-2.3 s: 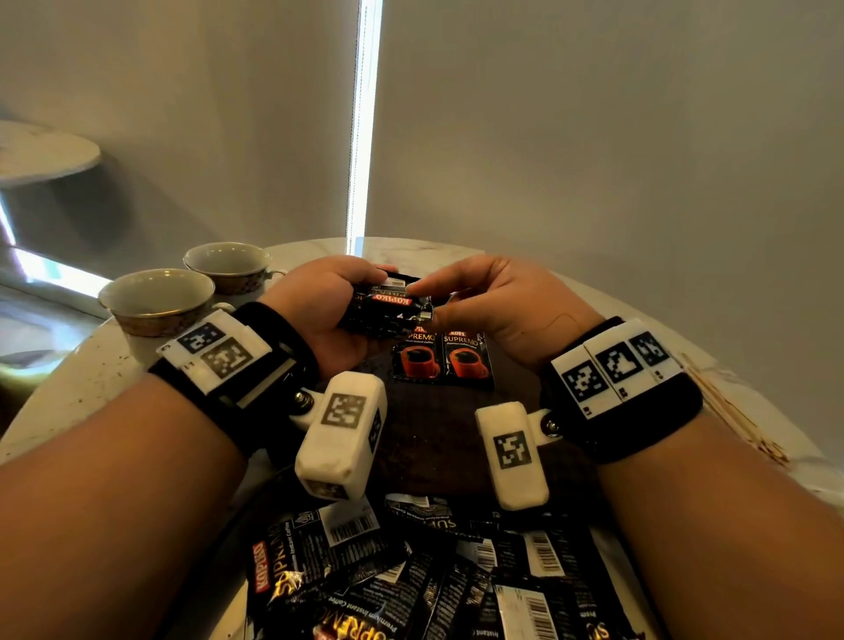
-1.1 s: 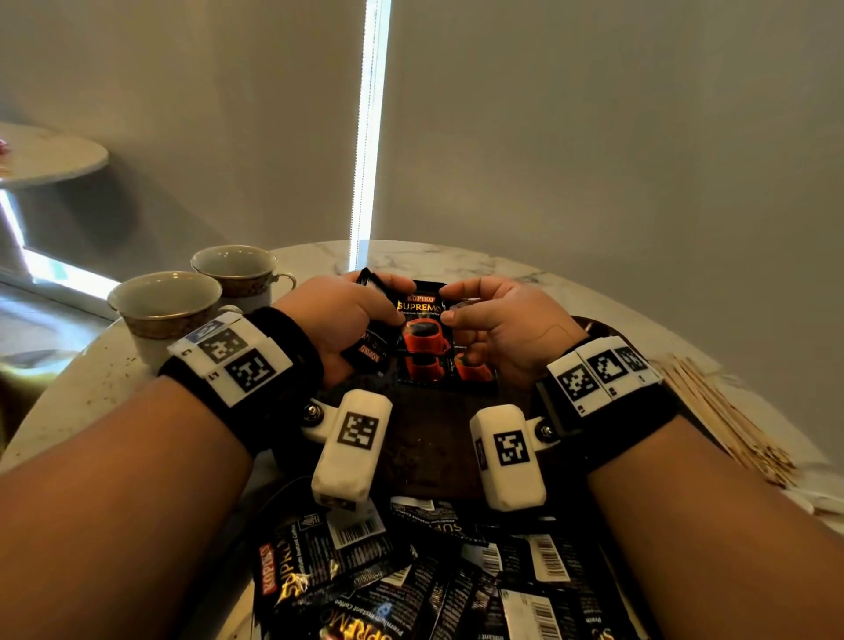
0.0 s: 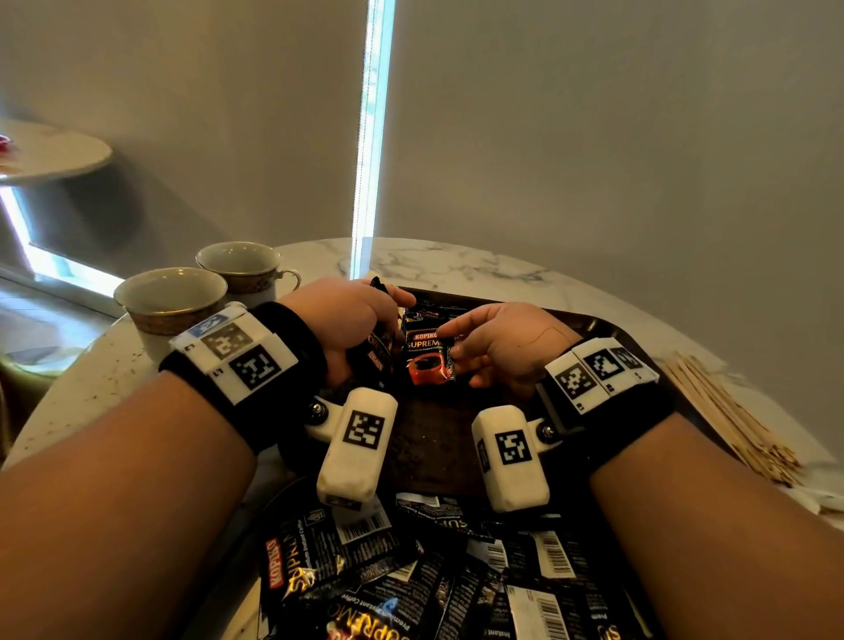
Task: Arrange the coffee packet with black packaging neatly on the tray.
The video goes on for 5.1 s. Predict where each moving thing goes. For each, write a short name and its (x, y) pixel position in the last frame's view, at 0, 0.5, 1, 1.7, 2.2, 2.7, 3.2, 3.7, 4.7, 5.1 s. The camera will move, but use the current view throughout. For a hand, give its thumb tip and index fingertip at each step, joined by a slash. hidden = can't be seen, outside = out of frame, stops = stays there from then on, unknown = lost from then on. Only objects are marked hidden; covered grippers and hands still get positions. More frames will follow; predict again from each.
black Kopiko coffee packet: hidden hidden hidden (404, 307) (405, 318) (432, 268) (445, 292) (490, 329) (476, 362) (475, 362)
left hand: (389, 333)/(416, 307) (391, 335)/(417, 309) (390, 334)/(414, 308) (410, 284)/(420, 297) (419, 284)/(424, 301) (397, 250)/(421, 289) (419, 295)/(425, 281) (405, 284)/(416, 283) (402, 309)/(419, 315) (402, 312)/(420, 318)
right hand: (456, 358)/(441, 341) (452, 350)/(443, 342) (453, 344)/(446, 339) (454, 330)/(430, 295) (435, 338)/(414, 298) (452, 271)/(458, 272) (466, 268)/(465, 265) (500, 313)/(490, 313) (491, 337)/(485, 335) (493, 343)/(484, 335)

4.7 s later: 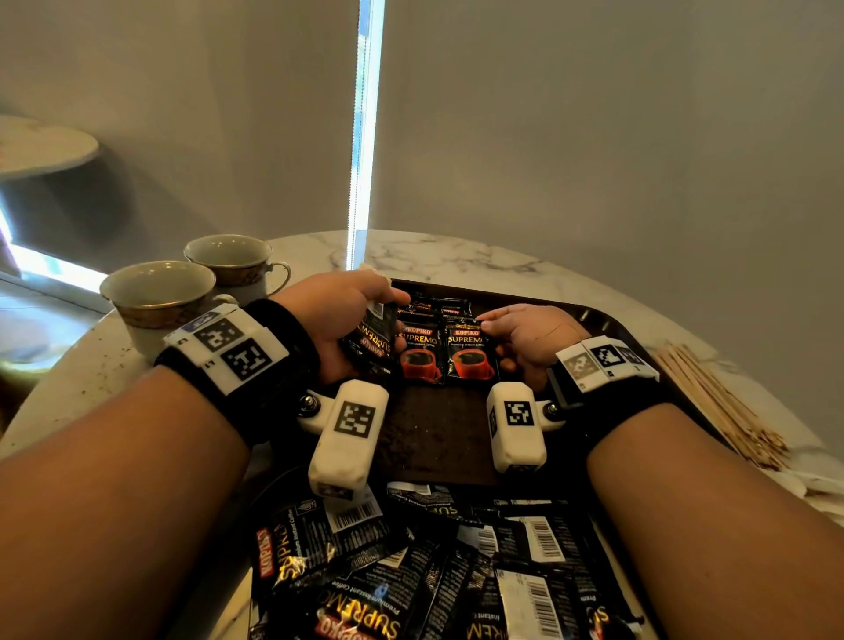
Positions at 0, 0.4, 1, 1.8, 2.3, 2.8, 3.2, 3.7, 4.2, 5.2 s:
black Kopiko coffee packet: hidden hidden hidden (380, 313) (394, 299) (439, 275) (432, 335) (421, 349) (418, 357) (422, 366)
black Kopiko coffee packet: hidden hidden hidden hidden hidden (367, 313) (367, 317) (370, 333) (369, 336) (376, 307)
left hand: (393, 300)/(410, 307) (394, 303)/(412, 309) (400, 314)/(416, 322) (376, 282)/(416, 288) (389, 279)/(413, 264) (394, 266)/(406, 278) (370, 304)/(401, 285) (375, 316)/(408, 313) (375, 320)/(407, 320) (378, 297)/(411, 283)
right hand: (484, 328)/(477, 326) (485, 334)/(477, 326) (482, 331)/(479, 323) (489, 277)/(485, 268) (430, 342)/(404, 295) (452, 271)/(454, 273) (457, 321)/(456, 305) (448, 335)/(446, 323) (448, 339)/(442, 326) (449, 302)/(446, 287)

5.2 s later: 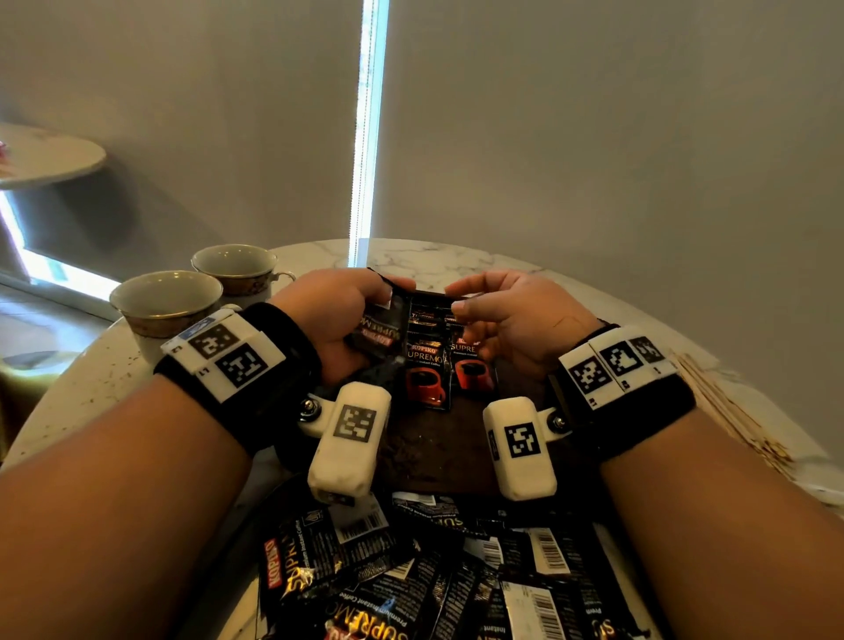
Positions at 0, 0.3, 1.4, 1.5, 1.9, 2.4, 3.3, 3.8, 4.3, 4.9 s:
black Kopiko coffee packet: (381, 318) (411, 303) (458, 319) (485, 320) (490, 367) (478, 375) (475, 381) stops
left hand: (382, 307)/(415, 293) (393, 293)/(412, 282) (413, 277)/(415, 294) (401, 277)/(409, 296) (418, 312)/(428, 337) (418, 321)/(432, 348) (427, 333)/(438, 359) (423, 334)/(436, 360) (388, 288)/(396, 304) (403, 301)/(413, 320)
right hand: (453, 312)/(449, 297) (455, 338)/(423, 294) (474, 285)/(470, 279) (489, 288)/(482, 288) (491, 339)/(485, 338) (491, 343)/(482, 341) (489, 347)/(488, 339) (501, 327)/(503, 341) (520, 264)/(497, 307) (509, 257)/(482, 302)

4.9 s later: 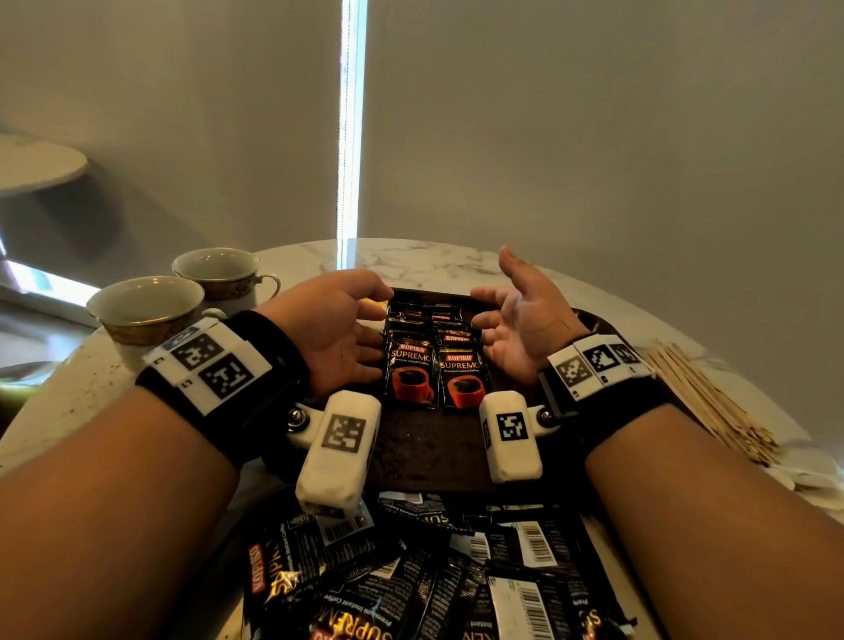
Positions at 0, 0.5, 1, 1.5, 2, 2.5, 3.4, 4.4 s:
bunch of black coffee packets: hidden (408, 557) (408, 557) (428, 516) (448, 477) (501, 260) (420, 299) (377, 302)
left hand: (388, 300)/(399, 319) (372, 282)/(379, 296) (347, 269)/(364, 281) (343, 275)/(364, 287) (339, 267)/(365, 281) (363, 243)/(400, 284) (437, 242)/(481, 300) (392, 280)/(383, 284)
right hand: (493, 253)/(470, 300) (530, 215)/(495, 257) (422, 341)/(422, 337) outside/(340, 568) (426, 527)/(421, 512) (516, 290)/(518, 263) (432, 339)/(421, 311) outside/(466, 542)

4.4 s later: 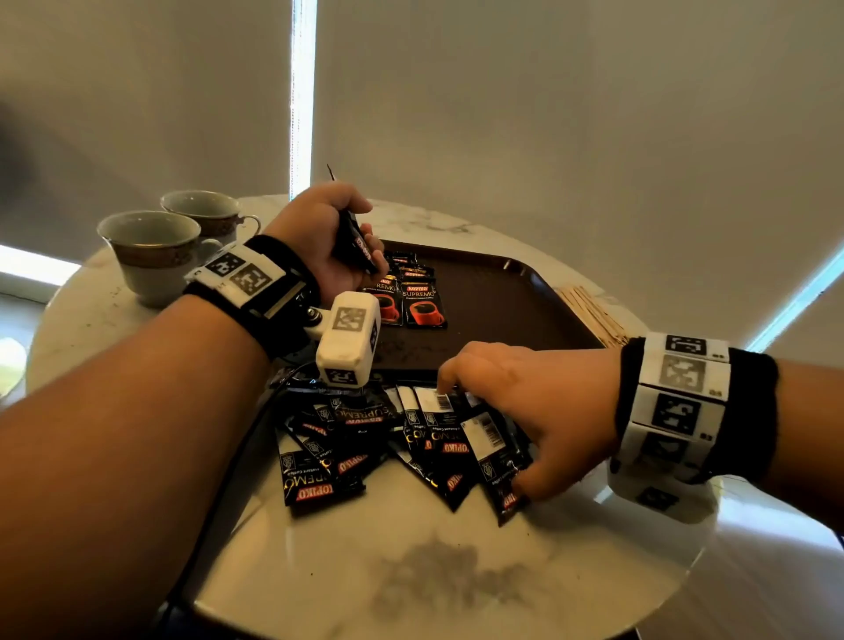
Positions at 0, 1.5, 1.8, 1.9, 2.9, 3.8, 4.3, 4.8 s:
bunch of black coffee packets: (353, 238) (356, 240) (368, 240) (371, 237) (377, 255) (413, 246) (389, 233) (384, 238)
small handful of black coffee packets: (494, 459) hidden (439, 416) (441, 406) (472, 241) hidden hidden hidden
small handful of black coffee packets: hidden hidden hidden hidden (489, 415) (489, 415) (489, 415) (486, 388)
left hand: (370, 215)/(362, 219) (369, 212)/(379, 221) (369, 201)/(395, 231) (380, 210)/(390, 229) (406, 207)/(405, 235) (427, 192)/(450, 224) (408, 189)/(398, 195) (401, 198)/(405, 208)
right hand: (499, 493)/(432, 389) (452, 502)/(402, 337) (425, 455)/(393, 390) (427, 428)/(396, 386) (491, 236)/(475, 207) (407, 304)/(427, 231) (492, 476)/(462, 396) (497, 404)/(468, 383)

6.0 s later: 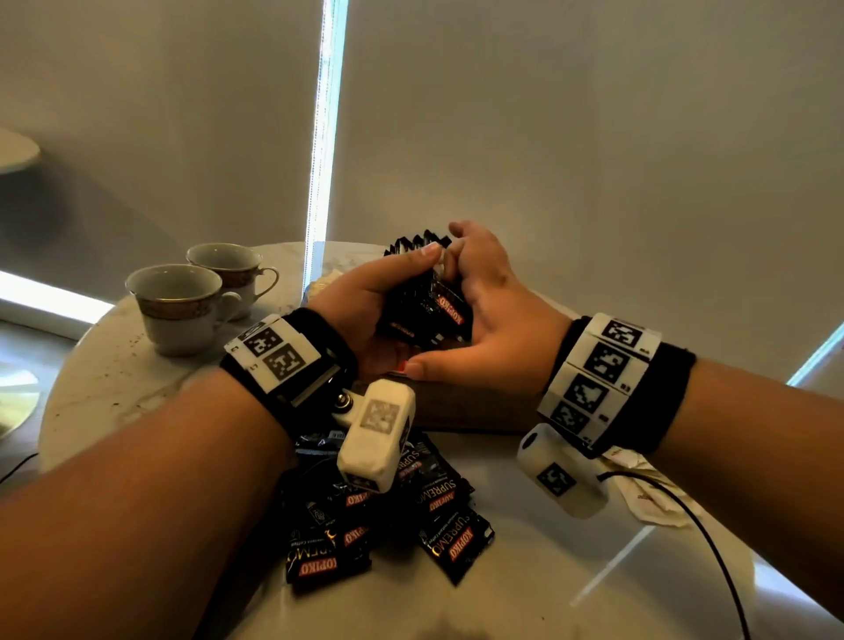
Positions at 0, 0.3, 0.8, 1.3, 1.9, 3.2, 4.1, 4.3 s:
bunch of black coffee packets: (425, 293) (429, 287) (403, 279) (374, 270) (364, 271) (254, 222) (303, 249) (319, 262)
black Kopiko coffee packet: hidden hidden hidden (391, 259) (419, 244) (323, 321) stops
left hand: (440, 253)/(468, 275) (439, 253)/(471, 270) (413, 250)/(440, 254) (378, 233)/(416, 247) (399, 245)/(423, 259) (258, 179)/(292, 190) (313, 227)/(330, 242) (325, 231)/(343, 245)
right hand: (408, 364)/(435, 256) (411, 341)/(456, 266) (427, 316)/(408, 251) (414, 284)/(392, 231) (421, 237)/(430, 220) (331, 351)/(317, 309) (342, 295)/(346, 264) (353, 291)/(345, 220)

